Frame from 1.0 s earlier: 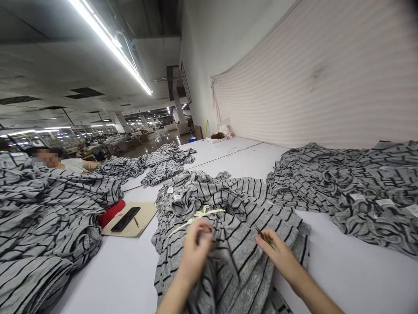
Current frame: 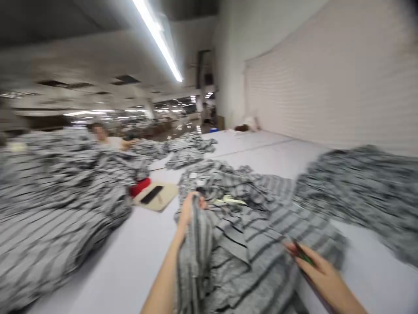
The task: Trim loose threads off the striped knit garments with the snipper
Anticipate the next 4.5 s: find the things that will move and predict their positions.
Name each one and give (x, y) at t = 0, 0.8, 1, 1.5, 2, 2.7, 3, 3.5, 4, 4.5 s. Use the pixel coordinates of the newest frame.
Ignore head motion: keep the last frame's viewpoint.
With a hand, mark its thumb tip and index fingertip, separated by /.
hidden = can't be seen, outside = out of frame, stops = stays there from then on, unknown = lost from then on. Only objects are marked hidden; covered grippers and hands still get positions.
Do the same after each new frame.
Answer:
green thread snipper: hidden (287, 244) (291, 251) (303, 275) (295, 269) (294, 266) (292, 267) (292, 267) (292, 260) (289, 264)
grey striped knit garment: (209, 257) (257, 254) (256, 257) (256, 266) (255, 263) (253, 259) stops
left hand: (191, 189)/(204, 193) (256, 236)/(263, 237) (248, 249)/(258, 254) (251, 252)/(258, 268) (249, 253)/(257, 269) (248, 252)/(253, 267) stops

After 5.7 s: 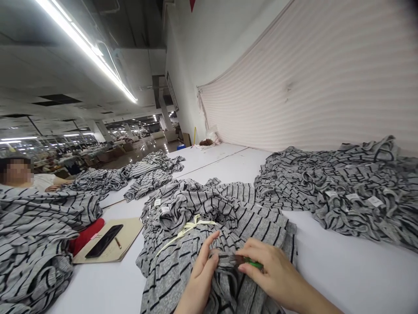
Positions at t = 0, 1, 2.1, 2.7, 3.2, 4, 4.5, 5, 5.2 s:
green thread snipper: (250, 263) (257, 260) (241, 256) (238, 253) (243, 248) (257, 279) (275, 259) (268, 280) (260, 262)
grey striped knit garment: (221, 275) (225, 278) (218, 270) (218, 270) (219, 270) (224, 285) (201, 273) (212, 291) (216, 298)
left hand: (215, 252)/(216, 233) (231, 259)/(230, 263) (220, 243)/(224, 248) (219, 240)/(225, 245) (224, 245)/(227, 253) (214, 281)/(224, 290) (171, 238)/(169, 238) (211, 262)/(207, 265) (235, 301)/(230, 287)
right hand: (241, 263)/(234, 262) (245, 258)/(246, 262) (236, 257)/(230, 252) (236, 254)/(230, 251) (230, 252)/(229, 244) (244, 281)/(236, 274) (262, 260)/(259, 257) (256, 284)/(263, 289) (246, 269)/(251, 276)

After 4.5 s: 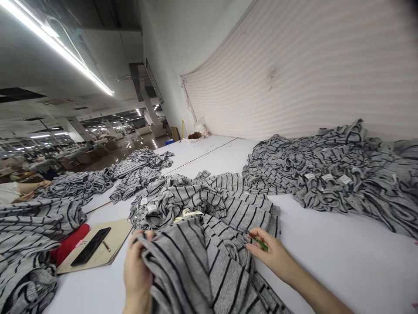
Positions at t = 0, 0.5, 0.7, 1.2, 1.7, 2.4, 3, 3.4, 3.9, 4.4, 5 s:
green thread snipper: (259, 242) (254, 262) (244, 248) (221, 210) (243, 229) (245, 262) (250, 265) (248, 284) (247, 284) (244, 278) (258, 275)
grey striped knit garment: (189, 266) (201, 281) (204, 287) (179, 284) (172, 283) (191, 275) (195, 277) (195, 279) (193, 279) (192, 276) (193, 275)
left hand: (156, 238)/(155, 238) (198, 255)/(195, 258) (223, 286)/(218, 274) (158, 217)/(158, 212) (141, 235)/(144, 231) (224, 270)/(233, 267) (209, 290)/(218, 301) (209, 290)/(217, 297) (211, 290)/(217, 297) (212, 290)/(219, 298) (210, 287)/(219, 297)
right hand: (247, 245)/(246, 242) (243, 267)/(249, 270) (231, 256)/(236, 262) (208, 212)/(213, 218) (234, 234)/(233, 233) (240, 265)/(236, 260) (256, 271)/(246, 266) (238, 286)/(230, 279) (235, 289)/(227, 284) (234, 283)/(228, 276) (240, 274)/(248, 283)

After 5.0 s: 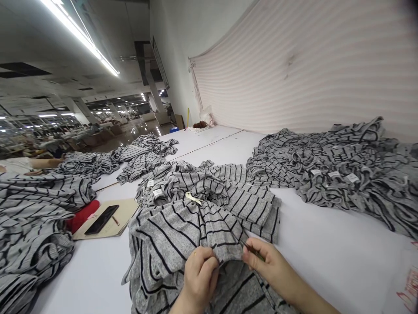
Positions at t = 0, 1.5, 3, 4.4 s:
green thread snipper: (256, 253) (241, 236) (250, 230) (248, 232)
left hand: (211, 259)/(218, 268) (210, 237)/(212, 231) (248, 261)/(242, 247) (226, 239)/(233, 238)
right hand: (239, 251)/(246, 259) (234, 236)/(233, 238) (245, 234)/(248, 232) (245, 236)/(241, 229)

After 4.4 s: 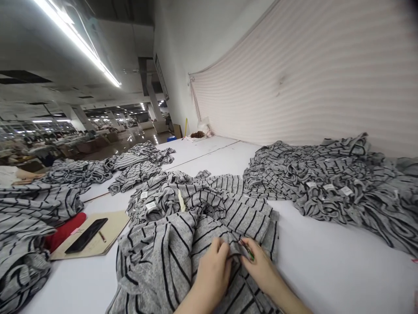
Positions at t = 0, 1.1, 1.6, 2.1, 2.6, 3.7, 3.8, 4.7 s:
green thread snipper: (248, 250) (235, 268) (234, 254) (230, 257) (231, 257) (230, 252) (229, 254) (235, 262)
grey striped knit garment: (193, 262) (189, 270) (188, 266) (186, 267) (186, 268) (186, 265) (185, 265) (186, 271)
left hand: (224, 259)/(231, 258) (201, 272)/(210, 275) (204, 250)/(206, 246) (205, 244)/(205, 243) (206, 243)/(208, 243) (203, 249)/(206, 245) (204, 248)/(206, 245) (196, 275)/(203, 282)
right hand: (244, 255)/(240, 247) (229, 268)/(222, 263) (228, 257)/(224, 253) (226, 259)/(220, 257) (223, 257)/(218, 255) (223, 254)/(219, 249) (223, 258)/(216, 249) (228, 266)/(224, 264)

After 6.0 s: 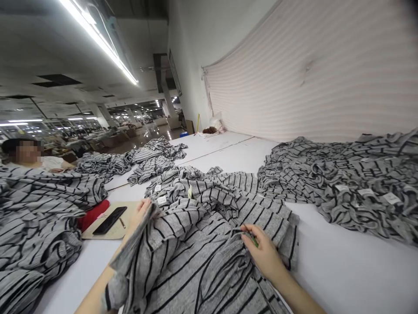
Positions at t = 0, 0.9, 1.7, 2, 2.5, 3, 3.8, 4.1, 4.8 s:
green thread snipper: (251, 238) (248, 256) (245, 254) (248, 258) (246, 260) (245, 252) (241, 251) (241, 248) (241, 245)
grey striped knit garment: (183, 257) (193, 256) (193, 256) (195, 256) (196, 256) (193, 256) (192, 255) stops
right hand: (243, 235)/(239, 230) (235, 252)/(235, 247) (238, 254)/(234, 250) (240, 257)/(234, 254) (237, 259)/(229, 257) (243, 253)/(237, 251) (235, 252)/(230, 250) (234, 249)/(229, 246) (232, 249)/(229, 239)

